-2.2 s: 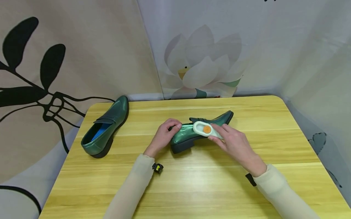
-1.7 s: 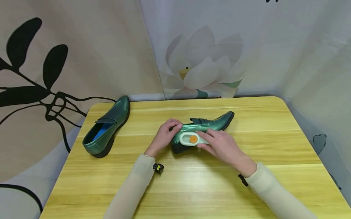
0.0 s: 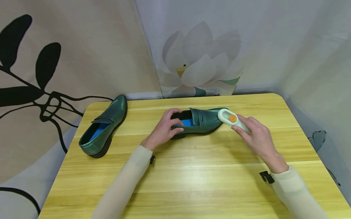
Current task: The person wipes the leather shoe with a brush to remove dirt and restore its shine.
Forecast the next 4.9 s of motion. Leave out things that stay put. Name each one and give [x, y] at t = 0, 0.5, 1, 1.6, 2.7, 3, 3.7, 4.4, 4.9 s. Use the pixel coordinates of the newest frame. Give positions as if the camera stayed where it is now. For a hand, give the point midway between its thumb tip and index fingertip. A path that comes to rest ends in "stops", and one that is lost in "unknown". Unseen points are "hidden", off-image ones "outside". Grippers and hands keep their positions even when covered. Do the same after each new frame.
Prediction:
white shoe brush with orange button: [233, 119] [230, 120] [219, 127] [205, 122] [208, 124] [204, 112] [210, 128] [209, 115] [213, 126]
right hand: [231, 123] [228, 124] [218, 130] [204, 124] [207, 128] [202, 116] [209, 131] [208, 120] [212, 132]

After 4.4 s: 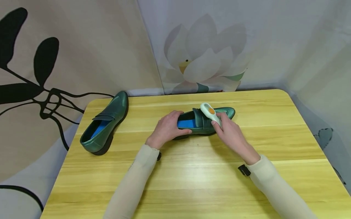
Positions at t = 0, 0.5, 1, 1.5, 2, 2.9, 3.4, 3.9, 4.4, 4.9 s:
white shoe brush with orange button: [212, 113] [216, 124] [210, 108] [219, 130] [223, 123] [225, 116] [224, 117] [233, 118] [236, 115] [232, 106]
right hand: [211, 117] [215, 130] [209, 114] [219, 134] [223, 129] [225, 122] [226, 123] [234, 125] [237, 121] [232, 111]

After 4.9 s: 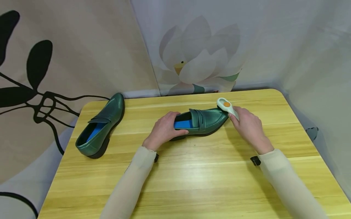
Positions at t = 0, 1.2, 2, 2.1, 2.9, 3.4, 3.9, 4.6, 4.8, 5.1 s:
white shoe brush with orange button: [228, 106] [240, 112] [225, 104] [221, 104] [238, 107] [238, 116] [232, 120] [239, 110] stops
right hand: [227, 112] [243, 116] [226, 105] [223, 106] [240, 111] [238, 122] [234, 124] [240, 114] stops

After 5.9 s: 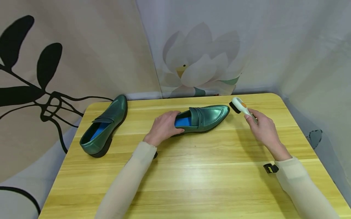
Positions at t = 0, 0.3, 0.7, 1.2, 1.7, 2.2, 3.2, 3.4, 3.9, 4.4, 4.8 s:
green leather loafer: [197, 119] [200, 112] [200, 112] [199, 113] [200, 116] [201, 119] [202, 125] [203, 125] [204, 129] stops
white shoe brush with orange button: [242, 107] [243, 105] [243, 105] [240, 106] [241, 106] [241, 108] [241, 117] [235, 116] [212, 122] [242, 119] [229, 117]
left hand: [180, 121] [181, 115] [182, 115] [181, 120] [181, 121] [179, 123] [175, 129] [177, 130] [182, 130] stops
right hand: [244, 112] [245, 111] [245, 111] [242, 111] [241, 112] [241, 114] [242, 123] [236, 123] [216, 126] [241, 123] [231, 119]

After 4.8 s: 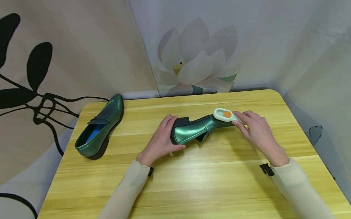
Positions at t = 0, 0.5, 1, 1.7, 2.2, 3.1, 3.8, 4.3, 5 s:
white shoe brush with orange button: [228, 116] [193, 124] [206, 120] [203, 120] [190, 123] [203, 123] [211, 122] [200, 131] [219, 124]
right hand: [230, 118] [195, 126] [207, 122] [204, 123] [194, 126] [204, 128] [212, 127] [202, 135] [221, 127]

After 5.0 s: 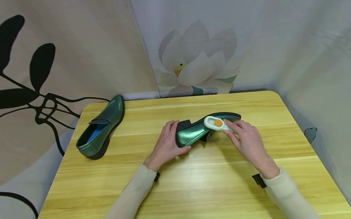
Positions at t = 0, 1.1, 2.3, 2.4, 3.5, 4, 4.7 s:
white shoe brush with orange button: [219, 124] [216, 127] [218, 124] [219, 123] [209, 128] [195, 132] [217, 120]
right hand: [220, 127] [219, 130] [220, 127] [220, 127] [211, 130] [197, 134] [219, 123]

